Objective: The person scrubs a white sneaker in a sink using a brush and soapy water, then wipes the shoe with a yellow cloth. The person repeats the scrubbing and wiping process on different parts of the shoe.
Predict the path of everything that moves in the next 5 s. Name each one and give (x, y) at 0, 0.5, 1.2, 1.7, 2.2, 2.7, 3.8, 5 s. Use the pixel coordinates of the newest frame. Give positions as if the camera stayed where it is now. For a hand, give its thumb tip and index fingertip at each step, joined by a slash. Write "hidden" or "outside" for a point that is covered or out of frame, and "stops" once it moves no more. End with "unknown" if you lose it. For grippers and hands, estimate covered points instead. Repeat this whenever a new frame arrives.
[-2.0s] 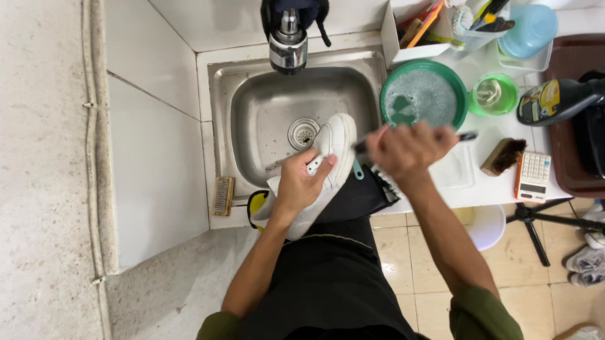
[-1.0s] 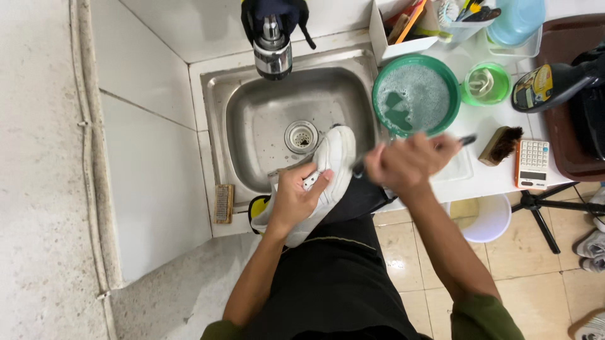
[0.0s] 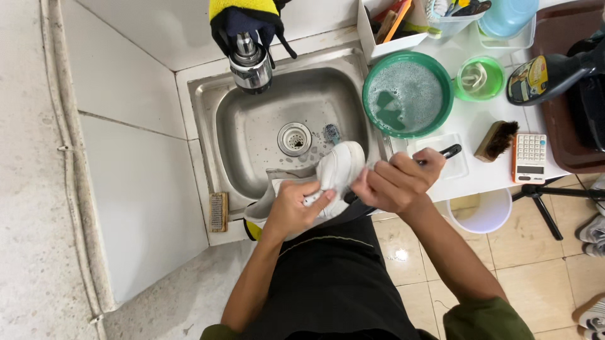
white sneaker: (321, 185) (320, 177) (323, 162) (323, 153) (311, 151) (312, 160) (322, 174) (321, 175)
black-handled scrub brush: (402, 174) (411, 136) (392, 110) (353, 129) (420, 134) (430, 134) (427, 141) (398, 154)
left hand: (333, 190)/(308, 209) (314, 182)/(284, 202) (322, 175)/(291, 184) (332, 171)/(315, 135) (343, 174)/(333, 140) (345, 198)/(332, 173) (350, 211)/(342, 180) (334, 217)/(329, 182)
right hand: (367, 167)/(378, 186) (391, 120)/(389, 146) (403, 87)/(382, 122) (343, 118)/(345, 127) (386, 127)/(404, 149) (397, 123)/(402, 142) (413, 126)/(410, 151) (382, 144)/(390, 165)

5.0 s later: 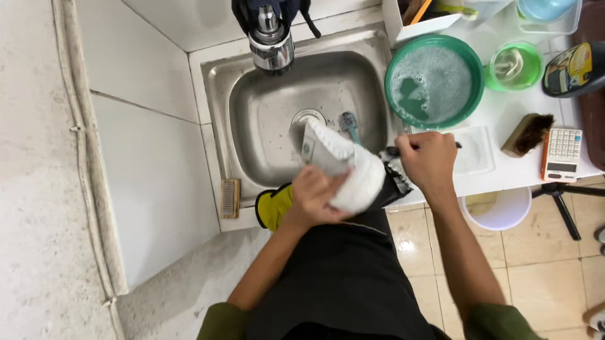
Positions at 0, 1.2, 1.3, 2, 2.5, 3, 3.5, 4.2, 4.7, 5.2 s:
white sneaker: (340, 168) (328, 161) (327, 165) (319, 158) (310, 154) (308, 151) (310, 149) (301, 141) (332, 130) (362, 123)
black-handled scrub brush: (422, 149) (344, 187) (344, 190) (352, 177) (337, 176) (334, 172) (340, 162) (353, 161) (381, 114) (470, 95)
left hand: (352, 212)/(348, 175) (326, 190)/(326, 169) (325, 192)/(326, 171) (315, 186)/(311, 165) (303, 181)/(297, 163) (301, 176)/(295, 157) (304, 173)/(295, 154) (301, 173)/(283, 167) (296, 132)/(298, 119) (360, 73)/(344, 86)
right hand: (405, 138)/(412, 161) (337, 185)/(330, 179) (337, 188)/(333, 182) (344, 173)/(340, 171) (326, 172)/(321, 163) (326, 171)/(320, 161) (333, 162)/(331, 152) (346, 146)/(355, 152) (351, 124)/(378, 114) (449, 67)/(451, 105)

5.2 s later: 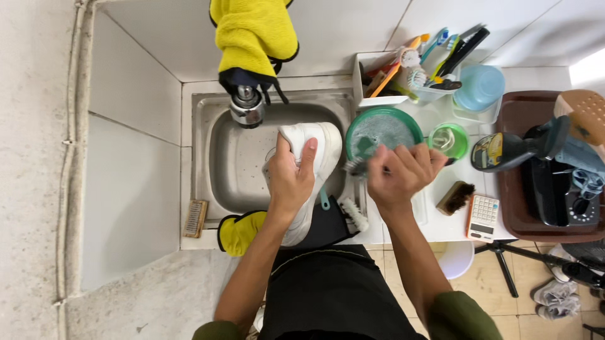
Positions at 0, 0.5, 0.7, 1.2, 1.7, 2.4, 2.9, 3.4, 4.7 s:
white sneaker: (312, 178) (329, 196) (328, 198) (312, 197) (306, 195) (308, 190) (311, 194) (317, 206) (284, 207)
black-handled scrub brush: (397, 166) (398, 168) (399, 156) (400, 140) (364, 189) (398, 133) (398, 159) (388, 190) (310, 189)
left hand: (312, 140)/(302, 146) (328, 150)/(319, 148) (329, 153)/(320, 153) (333, 166)/(320, 167) (306, 155)/(299, 160) (323, 184)/(308, 189) (325, 193)/(312, 191) (323, 188)/(308, 201) (269, 202)/(256, 214)
right hand: (383, 144)/(384, 171) (379, 156)/(380, 175) (380, 144)/(379, 166) (369, 134)/(380, 155) (336, 183)/(347, 197) (374, 123)/(379, 148) (375, 147)/(382, 169) (363, 173)/(374, 204) (311, 201)/(314, 193)

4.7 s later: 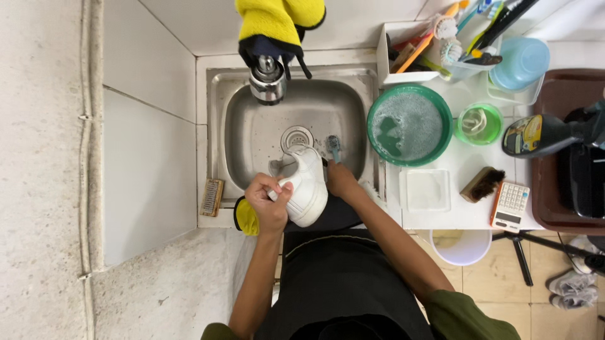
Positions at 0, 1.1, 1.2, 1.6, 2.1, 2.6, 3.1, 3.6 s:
white sneaker: (304, 186) (266, 155) (270, 157) (295, 159) (336, 188) (355, 178) (361, 180) (352, 155)
yellow cloth with gray backing: (278, 21) outside outside (297, 42) (410, 149) (386, 132) (379, 128) (373, 104)
left hand: (289, 180)/(276, 193) (296, 199)/(283, 168) (300, 198)/(290, 169) (317, 207)/(310, 187) (365, 220)/(366, 207) (370, 190)/(369, 191) (386, 183)/(380, 185) (362, 160)/(367, 149)
right hand: (329, 181)/(331, 172) (290, 44)/(291, 33) (295, 51)/(313, 56) (379, 56)/(418, 92) (388, 143)/(373, 58) (410, 100)/(397, 70) (399, 83)/(393, 79) (395, 113)/(386, 97)

